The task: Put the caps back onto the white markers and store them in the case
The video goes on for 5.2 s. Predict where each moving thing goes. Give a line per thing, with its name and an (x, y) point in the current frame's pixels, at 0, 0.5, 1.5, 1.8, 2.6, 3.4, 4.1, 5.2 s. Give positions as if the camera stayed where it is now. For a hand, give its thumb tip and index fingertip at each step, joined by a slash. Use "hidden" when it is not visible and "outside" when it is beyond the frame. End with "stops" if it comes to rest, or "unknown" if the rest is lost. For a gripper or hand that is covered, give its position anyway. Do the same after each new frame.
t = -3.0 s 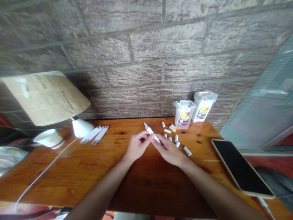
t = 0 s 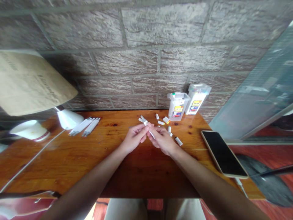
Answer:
white dual-tip marker: (148, 126) (149, 127) (134, 117) (119, 114) (129, 117) (126, 115) (128, 116) (131, 119)
white cap with black end: hidden hidden (146, 130) (146, 130) (148, 125) (146, 129) (147, 134) (146, 134)
left hand: (149, 127)/(151, 131) (153, 132)/(153, 128) (138, 119)/(138, 115) (123, 112)/(124, 114) (131, 115)/(132, 116) (128, 113)/(129, 113) (129, 114)/(129, 116) (134, 117)/(135, 116)
right hand: (148, 124)/(149, 137) (158, 119)/(150, 125) (187, 127)/(187, 120) (148, 129)/(149, 122) (148, 125)/(149, 123) (145, 131)/(145, 129) (158, 121)/(157, 120) (149, 136)/(143, 131)

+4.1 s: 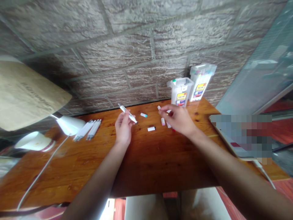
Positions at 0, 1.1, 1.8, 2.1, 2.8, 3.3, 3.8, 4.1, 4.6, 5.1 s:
white dual-tip marker: (128, 114) (132, 116) (132, 116) (130, 115) (133, 116) (137, 115) stops
white cap with black end: (152, 129) (150, 129) (172, 103) (155, 120) (153, 126) (154, 126) (152, 130) (151, 131) stops
left hand: (129, 111)/(130, 113) (134, 113)/(135, 112) (135, 113)/(135, 112) (131, 112)/(133, 113) (135, 112)/(136, 115) (142, 116)/(141, 117) stops
right hand: (161, 113)/(159, 113) (153, 131)/(147, 126) (169, 105)/(169, 100) (154, 122)/(153, 118) (153, 128)/(150, 124) (154, 129)/(155, 128) (156, 131)/(152, 132) (156, 133)/(151, 134) (154, 134)/(150, 134) (153, 135)/(151, 134)

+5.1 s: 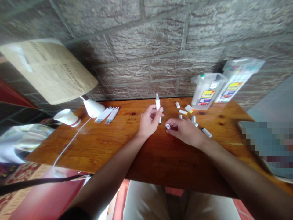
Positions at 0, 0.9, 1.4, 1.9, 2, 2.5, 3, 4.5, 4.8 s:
white dual-tip marker: (158, 108) (153, 104) (160, 108) (164, 110) (165, 111) (169, 113) (168, 112) (149, 102) (154, 104)
white cap with black end: (168, 126) (169, 128) (168, 125) (167, 122) (167, 124) (168, 125) hidden (165, 123) (174, 122)
left hand: (163, 109)/(162, 109) (156, 104)/(156, 106) (164, 109)/(162, 108) (170, 114)/(166, 114) (171, 115)/(167, 116) (174, 121)/(169, 120) (173, 121)/(169, 121) (153, 100)/(153, 104) (160, 104)/(159, 107)
right hand: (169, 130)/(166, 128) (169, 131)/(167, 129) (167, 130)/(169, 131) (166, 127)/(169, 129) (166, 127)/(168, 129) (167, 127)/(167, 127) (167, 127)/(168, 129) (166, 127)/(164, 126) (174, 124)/(174, 126)

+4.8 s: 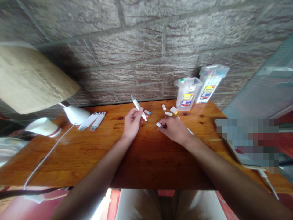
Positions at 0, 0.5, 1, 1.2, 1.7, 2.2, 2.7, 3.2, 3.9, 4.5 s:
white dual-tip marker: (139, 108) (149, 113) (147, 112) (147, 112) (152, 113) (155, 114) (148, 110) (145, 110) (175, 109) (179, 106)
white cap with red end: hidden hidden (177, 128) (178, 127) (174, 108) (172, 101) (172, 121) (171, 124) (171, 126) (171, 126)
left hand: (144, 108)/(144, 110) (155, 119)/(149, 121) (153, 118)/(148, 120) (153, 119)/(148, 119) (155, 121)/(153, 120) (157, 122)/(155, 120) (152, 116)/(152, 116) (151, 113)/(151, 115) (162, 125)/(168, 120) (158, 129)/(162, 124)
right hand: (160, 126)/(160, 128) (161, 125)/(160, 125) (168, 117)/(168, 118) (179, 125)/(176, 124) (176, 115)/(172, 112) (173, 102)/(171, 98) (172, 125)/(169, 124) (168, 124)/(168, 122) (174, 98)/(171, 108) (177, 98)/(173, 97)

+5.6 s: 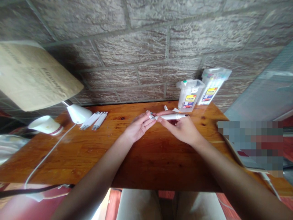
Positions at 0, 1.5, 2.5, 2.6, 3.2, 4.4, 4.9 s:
white dual-tip marker: (172, 117) (180, 112) (177, 108) (177, 109) (171, 114) (176, 111) (177, 113)
left hand: (150, 113)/(150, 114) (148, 113)/(149, 110) (148, 112)/(149, 111) (148, 113)/(149, 111) (151, 115)/(151, 110) (151, 116)/(150, 107) (152, 116)/(151, 109)
right hand: (160, 121)/(155, 118) (166, 114)/(166, 115) (170, 109)/(167, 107) (168, 110)/(166, 108) (161, 117)/(157, 115) (165, 113)/(163, 113) (168, 112)/(166, 113)

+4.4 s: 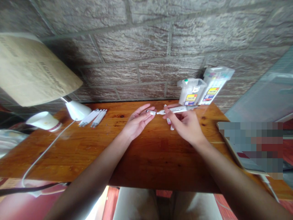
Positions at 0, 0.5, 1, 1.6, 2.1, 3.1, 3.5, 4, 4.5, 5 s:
white dual-tip marker: (176, 110) (177, 112) (190, 104) (188, 104) (172, 113) (175, 113) (162, 124) (153, 117) (146, 112) (145, 110)
white cap with black end: (152, 112) (154, 115) (153, 114) (153, 117) (150, 114) (154, 122) stops
white cap with pink end: hidden hidden (168, 121) (168, 121) (168, 121) (168, 121) (167, 121) (165, 122) (163, 122) (162, 116)
left hand: (150, 114)/(149, 105) (152, 115)/(151, 107) (151, 115)/(151, 107) (152, 117)/(151, 108) (148, 112)/(148, 106) (158, 121)/(156, 118) (153, 115)/(154, 116) (154, 112)/(156, 116) (144, 106)/(145, 109) (142, 105)/(143, 107)
right hand: (165, 112)/(163, 111) (168, 111)/(166, 111) (173, 105)/(173, 116) (174, 105)/(175, 117) (164, 114)/(173, 126) (166, 111)/(172, 123) (156, 126)/(165, 134) (160, 127)/(163, 126) (163, 121)/(163, 121) (163, 118)/(164, 113)

